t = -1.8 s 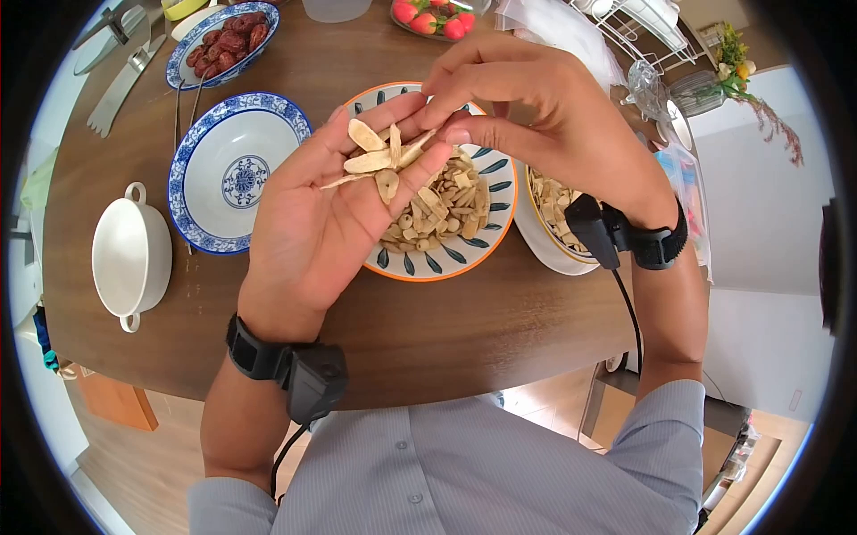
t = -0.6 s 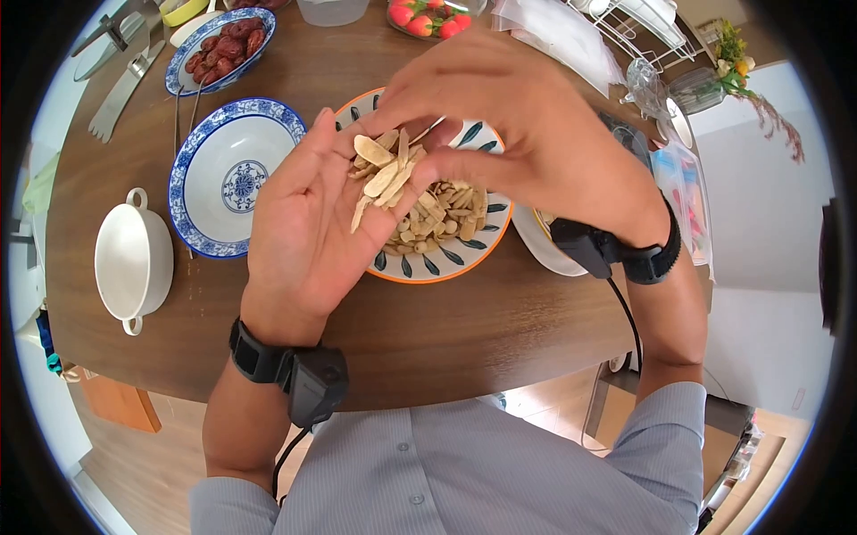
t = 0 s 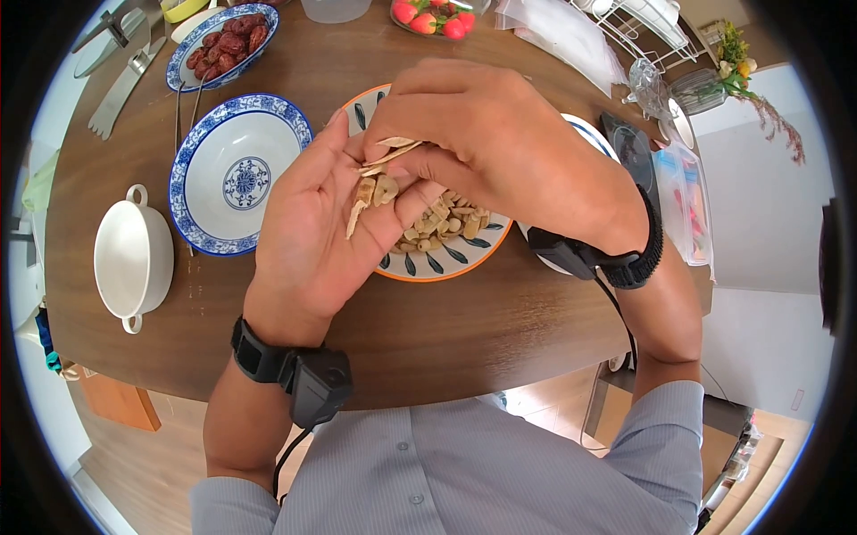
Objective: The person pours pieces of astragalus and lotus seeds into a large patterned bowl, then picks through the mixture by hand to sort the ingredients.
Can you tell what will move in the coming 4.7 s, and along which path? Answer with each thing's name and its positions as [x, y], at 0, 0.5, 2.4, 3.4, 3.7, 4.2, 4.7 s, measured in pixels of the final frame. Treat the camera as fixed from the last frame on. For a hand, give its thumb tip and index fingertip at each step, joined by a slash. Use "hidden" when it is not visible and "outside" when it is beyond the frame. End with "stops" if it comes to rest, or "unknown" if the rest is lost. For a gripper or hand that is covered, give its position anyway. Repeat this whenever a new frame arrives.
left hand: [328, 116]/[406, 95] [330, 111]/[415, 97] [665, 93]/[612, 57] [221, 119]/[344, 75] [224, 119]/[344, 75] [216, 119]/[337, 71] unknown
right hand: [406, 171]/[394, 139] [407, 161]/[389, 131] [637, 152]/[617, 144] [433, 224]/[401, 178] [431, 200]/[413, 175] [424, 221]/[377, 173] [422, 196]/[399, 169]

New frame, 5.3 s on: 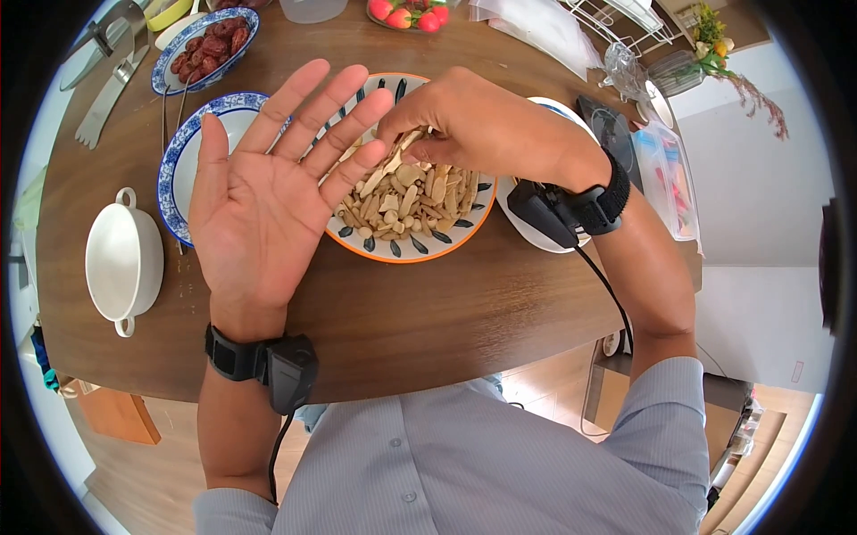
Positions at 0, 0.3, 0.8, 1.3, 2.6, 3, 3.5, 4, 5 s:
bunch of pale astragalus slices: [392, 155] [405, 136] [407, 125] [407, 132] [341, 151] [338, 155] hidden hidden [321, 155]
right hand: [411, 156]/[387, 146] [417, 144]/[389, 134] [413, 126]/[397, 127] [414, 117]/[400, 124] [370, 112]/[344, 87] [378, 97]/[346, 80] [413, 200]/[357, 154] [404, 160]/[380, 155] [412, 87]/[397, 87]

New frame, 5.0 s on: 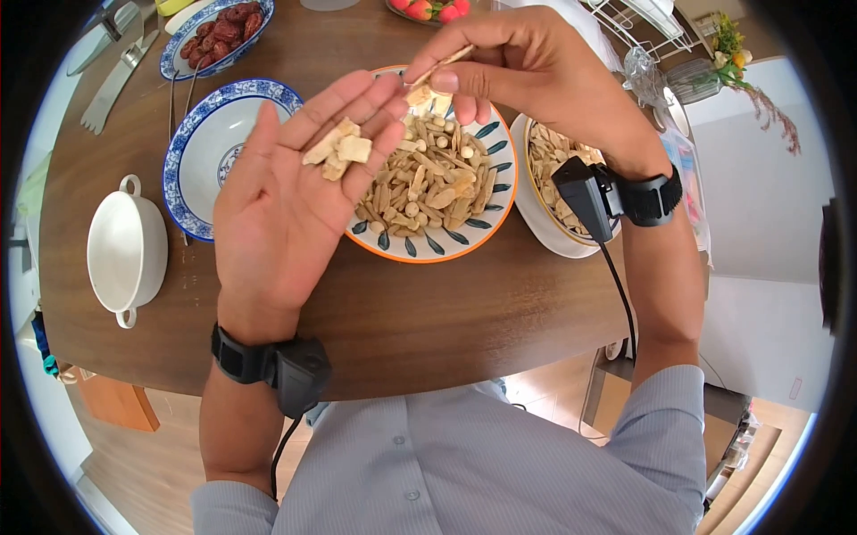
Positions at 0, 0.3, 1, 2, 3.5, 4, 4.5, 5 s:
bunch of pale astragalus slices: [337, 148] [361, 152] [362, 157] [472, 171] hidden hidden hidden hidden
left hand: [261, 106]/[364, 79] [282, 105]/[385, 92] [294, 103]/[387, 90] [448, 107]/[503, 119] [302, 27]/[417, 16] unknown
right hand: [438, 81]/[421, 81] [406, 98]/[363, 84] [437, 104]/[405, 75] [628, 129]/[620, 114] [495, 189]/[472, 152] [460, 175]/[412, 158] [433, 192]/[393, 169] [443, 159]/[423, 148]

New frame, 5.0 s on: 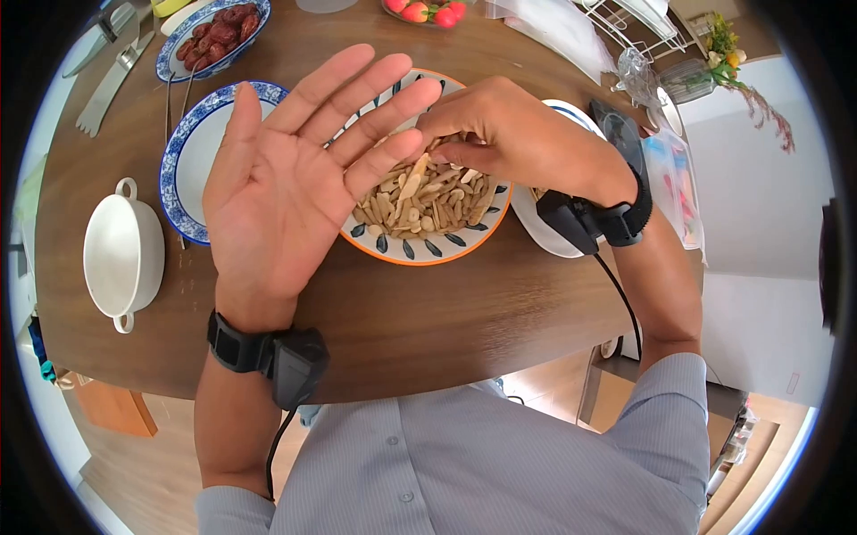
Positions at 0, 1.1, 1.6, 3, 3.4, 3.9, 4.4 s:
bunch of pale astragalus slices: [416, 174] [441, 136] [438, 130] [372, 138] [353, 130] [363, 137] [374, 145]
right hand: [441, 162]/[421, 150] [445, 142]/[434, 139] [434, 123]/[429, 122] [427, 75]/[398, 56] [474, 167]/[441, 141] [467, 157]/[451, 144] [435, 127]/[404, 87]

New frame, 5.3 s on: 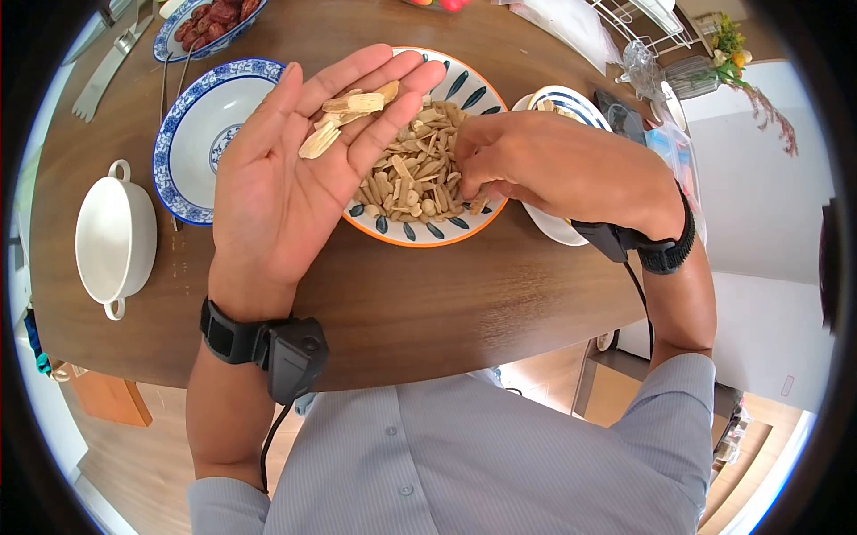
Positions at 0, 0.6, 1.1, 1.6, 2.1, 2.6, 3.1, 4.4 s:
bunch of pale astragalus slices: [362, 120] [353, 120] [346, 120] [329, 106] [332, 108] hidden hidden [344, 116]
right hand: [498, 191]/[485, 189] [464, 136]/[457, 129] [462, 52]/[447, 31] [415, 195]/[372, 127] [422, 165]/[406, 145] [433, 143]/[419, 142] [438, 151]/[443, 149] [466, 74]/[451, 42]

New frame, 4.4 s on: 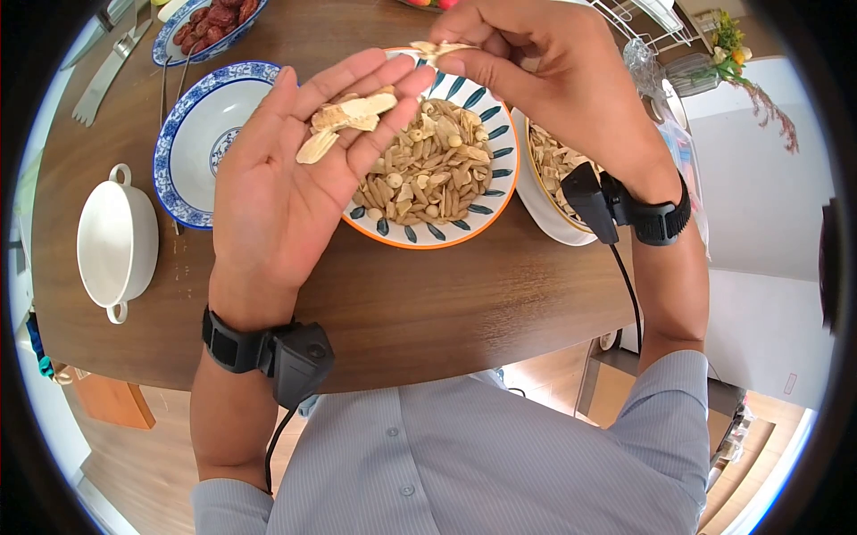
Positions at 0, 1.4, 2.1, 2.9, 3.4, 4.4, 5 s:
right hand: [465, 75]/[450, 43] [432, 154]/[431, 138] [442, 145]/[418, 136] [454, 149]/[449, 136] [455, 136]/[448, 124] [402, 76]/[375, 58] [474, 186]/[431, 130]

